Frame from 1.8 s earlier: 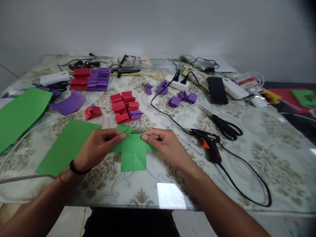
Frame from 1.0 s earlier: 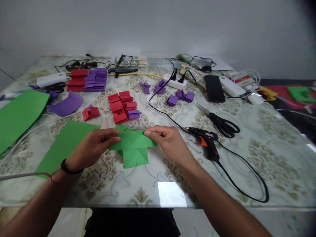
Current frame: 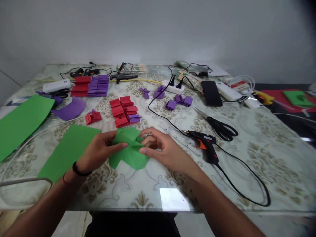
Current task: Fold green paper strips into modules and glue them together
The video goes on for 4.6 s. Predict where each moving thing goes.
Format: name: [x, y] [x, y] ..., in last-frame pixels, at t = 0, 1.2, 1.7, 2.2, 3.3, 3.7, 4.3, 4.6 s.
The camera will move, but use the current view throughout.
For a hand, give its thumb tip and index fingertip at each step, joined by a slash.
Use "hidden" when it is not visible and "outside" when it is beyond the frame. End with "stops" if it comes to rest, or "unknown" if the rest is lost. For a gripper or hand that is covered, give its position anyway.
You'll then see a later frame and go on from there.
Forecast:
green folded paper module: [130, 149] [129, 158] [130, 153] [136, 144] [133, 145] [134, 146] [134, 151] [134, 152]
right hand: [137, 150]/[137, 139] [137, 153]/[134, 144] [137, 154]/[144, 152] [137, 140]/[148, 135] [141, 137]/[140, 130] [140, 136]/[144, 130] [142, 146]/[142, 136] [148, 148]/[140, 137]

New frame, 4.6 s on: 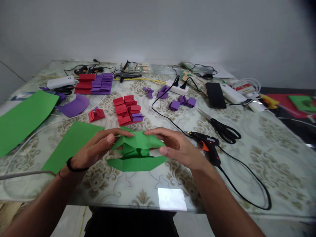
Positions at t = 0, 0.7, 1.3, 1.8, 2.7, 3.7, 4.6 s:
green folded paper module: [138, 150] [130, 149] [137, 146] [135, 147] [136, 150] [131, 138] [133, 155]
left hand: [119, 139]/[132, 135] [118, 140]/[122, 132] [121, 145]/[130, 138] [130, 138]/[126, 138] [128, 137]/[126, 139] [129, 138]/[124, 135] [138, 150]/[136, 149]
right hand: [152, 147]/[144, 136] [141, 142]/[139, 141] [149, 136]/[150, 130] [146, 138]/[146, 134] [146, 139]/[145, 141] [157, 140]/[143, 128] [137, 143]/[141, 154]

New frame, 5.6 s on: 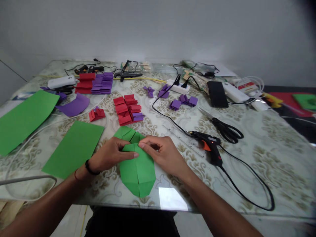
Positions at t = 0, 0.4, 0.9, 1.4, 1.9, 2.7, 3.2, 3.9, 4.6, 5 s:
green folded paper module: [137, 168] [138, 161] [132, 144] [147, 160] [156, 181] [156, 170] [153, 172] [155, 171] stops
right hand: [138, 144]/[137, 150] [140, 142]/[147, 153] [143, 142]/[157, 151] [150, 147]/[163, 156] [165, 157]/[161, 157] [164, 191]/[153, 174] [167, 189]/[162, 165] [174, 195]/[165, 176] [171, 182]/[162, 166] [159, 173]/[155, 158]

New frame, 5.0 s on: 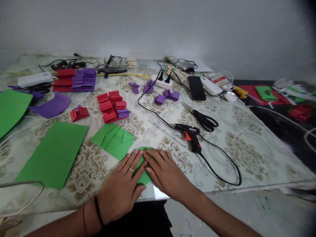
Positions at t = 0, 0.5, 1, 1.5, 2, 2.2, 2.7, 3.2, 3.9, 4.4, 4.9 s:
green folded paper module: [143, 166] [143, 166] [146, 165] [146, 182] [129, 156] [124, 151] [125, 151] [123, 155] [124, 149] [127, 152] [128, 156]
left hand: [144, 185]/[148, 163] [143, 184]/[149, 163] [144, 183]/[149, 163] [139, 171]/[146, 149] unknown
right hand: [146, 167]/[141, 153] [144, 162]/[142, 148] [159, 161]/[152, 147] [154, 164]/[153, 151] [138, 142]/[141, 145] [132, 135]/[134, 133] [135, 132]/[135, 134] [137, 136]/[133, 137] [132, 139]/[132, 139] [130, 142]/[132, 147] [130, 140]/[132, 146]

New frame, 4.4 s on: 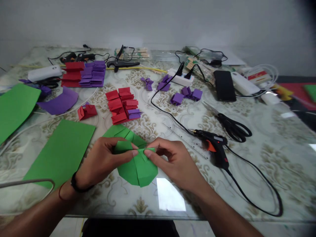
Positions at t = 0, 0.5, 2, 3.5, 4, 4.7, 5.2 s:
green folded paper module: [137, 164] [139, 168] [144, 159] [148, 172] [148, 165] [143, 158] [141, 171]
left hand: [139, 151]/[137, 151] [139, 154]/[136, 156] [139, 148]/[126, 154] [133, 151]/[140, 152] [139, 151]/[140, 149] [136, 147]/[133, 149] [135, 150]/[141, 149]
right hand: [143, 152]/[144, 157] [143, 150]/[143, 156] [141, 156]/[142, 152] [151, 152]/[145, 155] [139, 157]/[144, 155] [144, 149]/[145, 148] [148, 149]/[146, 148]

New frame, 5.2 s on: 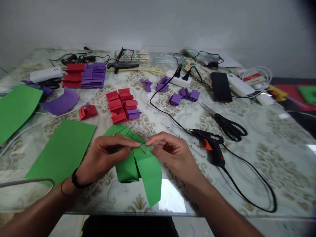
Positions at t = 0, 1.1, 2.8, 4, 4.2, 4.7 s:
green folded paper module: [140, 167] [139, 166] [146, 159] [144, 162] [145, 162] [148, 166]
left hand: [134, 148]/[140, 147] [139, 150]/[140, 153] [135, 147]/[136, 142] [133, 147]/[125, 148] [135, 148]/[131, 148] [135, 149]/[137, 149]
right hand: [147, 146]/[145, 146] [140, 149]/[141, 150] [145, 145]/[145, 143] [140, 155]/[139, 142] [140, 150]/[139, 148] [144, 150]/[139, 148]

